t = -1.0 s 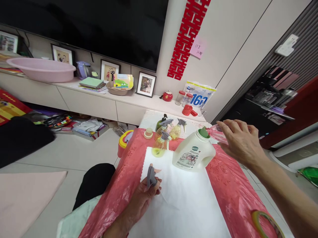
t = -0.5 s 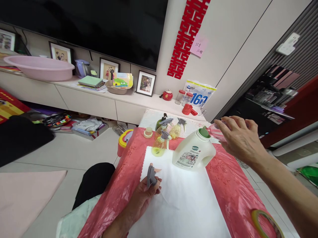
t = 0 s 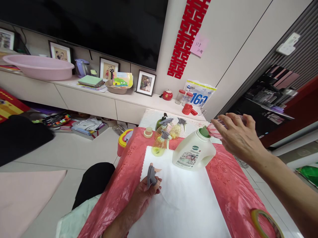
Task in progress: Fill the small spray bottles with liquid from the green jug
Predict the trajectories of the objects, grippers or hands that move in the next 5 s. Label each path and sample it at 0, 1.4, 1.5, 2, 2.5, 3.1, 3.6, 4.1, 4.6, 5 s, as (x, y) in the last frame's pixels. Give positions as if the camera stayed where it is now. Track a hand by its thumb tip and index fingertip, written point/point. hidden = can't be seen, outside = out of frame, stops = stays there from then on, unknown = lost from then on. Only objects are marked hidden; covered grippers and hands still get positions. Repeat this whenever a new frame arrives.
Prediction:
clear pink bottle: (216, 131) (230, 164) (215, 182) (189, 197) (173, 203) (173, 207) (172, 209) (172, 209) (171, 211) (170, 231)
grey spray head with pink trigger: (152, 176) (148, 173) (144, 167) (140, 166) (153, 177) (157, 176) (157, 177) (159, 178) (158, 179) (165, 180)
left hand: (157, 187)/(157, 179) (154, 180)/(153, 173) (149, 175)/(149, 169) (147, 173)/(147, 166) (162, 188)/(160, 179) (164, 189)/(163, 183) (164, 190)/(164, 181) (165, 192)/(166, 185) (162, 190)/(165, 187) (161, 189)/(168, 191)
right hand: (228, 132)/(214, 122) (222, 169)/(225, 146) (211, 188)/(212, 164) (192, 203)/(189, 182) (170, 208)/(175, 183) (169, 215)/(176, 188) (168, 216)/(174, 190) (168, 217)/(176, 191) (166, 218)/(174, 192) (175, 212)/(164, 198)

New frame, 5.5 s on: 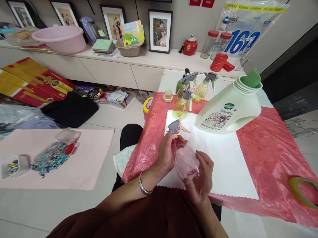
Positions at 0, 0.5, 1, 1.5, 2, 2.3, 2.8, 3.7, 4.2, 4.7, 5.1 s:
clear pink bottle: (186, 161) (187, 160) (183, 159) (188, 164) (188, 162) (188, 160) (186, 153) (174, 120) (176, 122) (176, 122) (175, 129)
grey spray head with pink trigger: (174, 127) (176, 123) (173, 124) (177, 124) (174, 126) (170, 127) (173, 131) (179, 110) (181, 108) (183, 108) (178, 118)
left hand: (173, 130)/(178, 132) (175, 131)/(180, 131) (172, 131)/(178, 132) (174, 133)/(181, 134) (173, 135)/(177, 139) (174, 137)/(177, 137) (177, 141)/(179, 136) (180, 122)/(175, 109) (183, 128)/(175, 111) (186, 127)/(174, 112) (185, 135)/(172, 119)
right hand: (188, 173)/(197, 155) (192, 172)/(195, 152) (196, 167)/(193, 151) (208, 165)/(178, 165) (207, 169)/(181, 160) (195, 172)/(198, 153) (203, 161)/(192, 154) (254, 127)/(265, 118) (246, 119)/(247, 115) unknown

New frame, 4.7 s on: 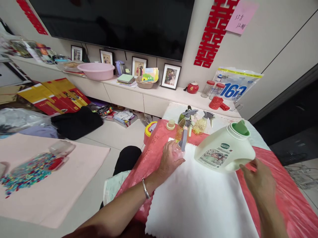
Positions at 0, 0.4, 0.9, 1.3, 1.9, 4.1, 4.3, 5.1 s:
clear pink bottle: (176, 152) (173, 159) (171, 160) (171, 159) (171, 159) (178, 140) (179, 143) (178, 143)
grey spray head with pink trigger: (183, 139) (177, 148) (176, 147) (175, 147) (175, 146) (183, 126) (185, 129) (184, 128)
yellow spray bottle: (183, 132) (183, 132) (183, 132) (193, 133) (196, 136) stops
left hand: (185, 159)/(175, 142) (184, 168)/(172, 148) (181, 168)/(172, 150) (181, 167)/(173, 150) (181, 167)/(172, 150) (183, 148)/(174, 133) (184, 152)/(175, 136) (169, 169)/(161, 154)

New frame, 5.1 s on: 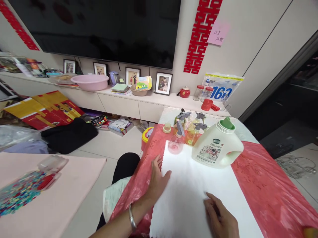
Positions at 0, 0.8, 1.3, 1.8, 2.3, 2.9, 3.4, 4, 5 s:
left hand: (169, 170)/(160, 157) (167, 178)/(169, 178) (162, 180)/(162, 200) (168, 181)/(165, 200) (170, 177)/(167, 197) (171, 176)/(169, 198) (172, 178)/(170, 200) (173, 180)/(170, 201) (182, 153)/(179, 140)
right hand: (208, 202)/(206, 196) (192, 193)/(185, 197) (195, 193)/(189, 210) (193, 189)/(189, 211) (196, 187)/(193, 207) (198, 186)/(195, 208) (195, 187)/(193, 208) (189, 187)/(186, 208) (188, 189)/(185, 186)

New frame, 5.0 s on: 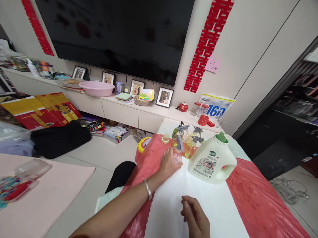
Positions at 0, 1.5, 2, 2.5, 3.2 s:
clear pink bottle: (175, 157) (173, 180) (174, 180) (175, 180) (175, 165)
grey spray head with pink trigger: (179, 143) (179, 169) (186, 168) (187, 185) (188, 206)
left hand: (180, 164)/(177, 150) (179, 178)/(180, 169) (179, 185)/(178, 169) (176, 189)/(175, 168) (177, 173)/(175, 155)
right hand: (186, 200)/(182, 199) (175, 172)/(175, 165) (179, 169)/(179, 165) unknown

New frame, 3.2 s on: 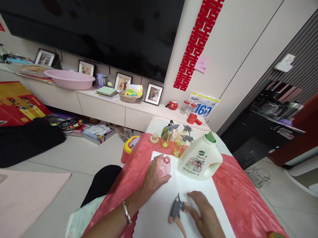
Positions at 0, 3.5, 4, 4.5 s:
pale green detergent jug: (200, 158) hidden (211, 170) (209, 169)

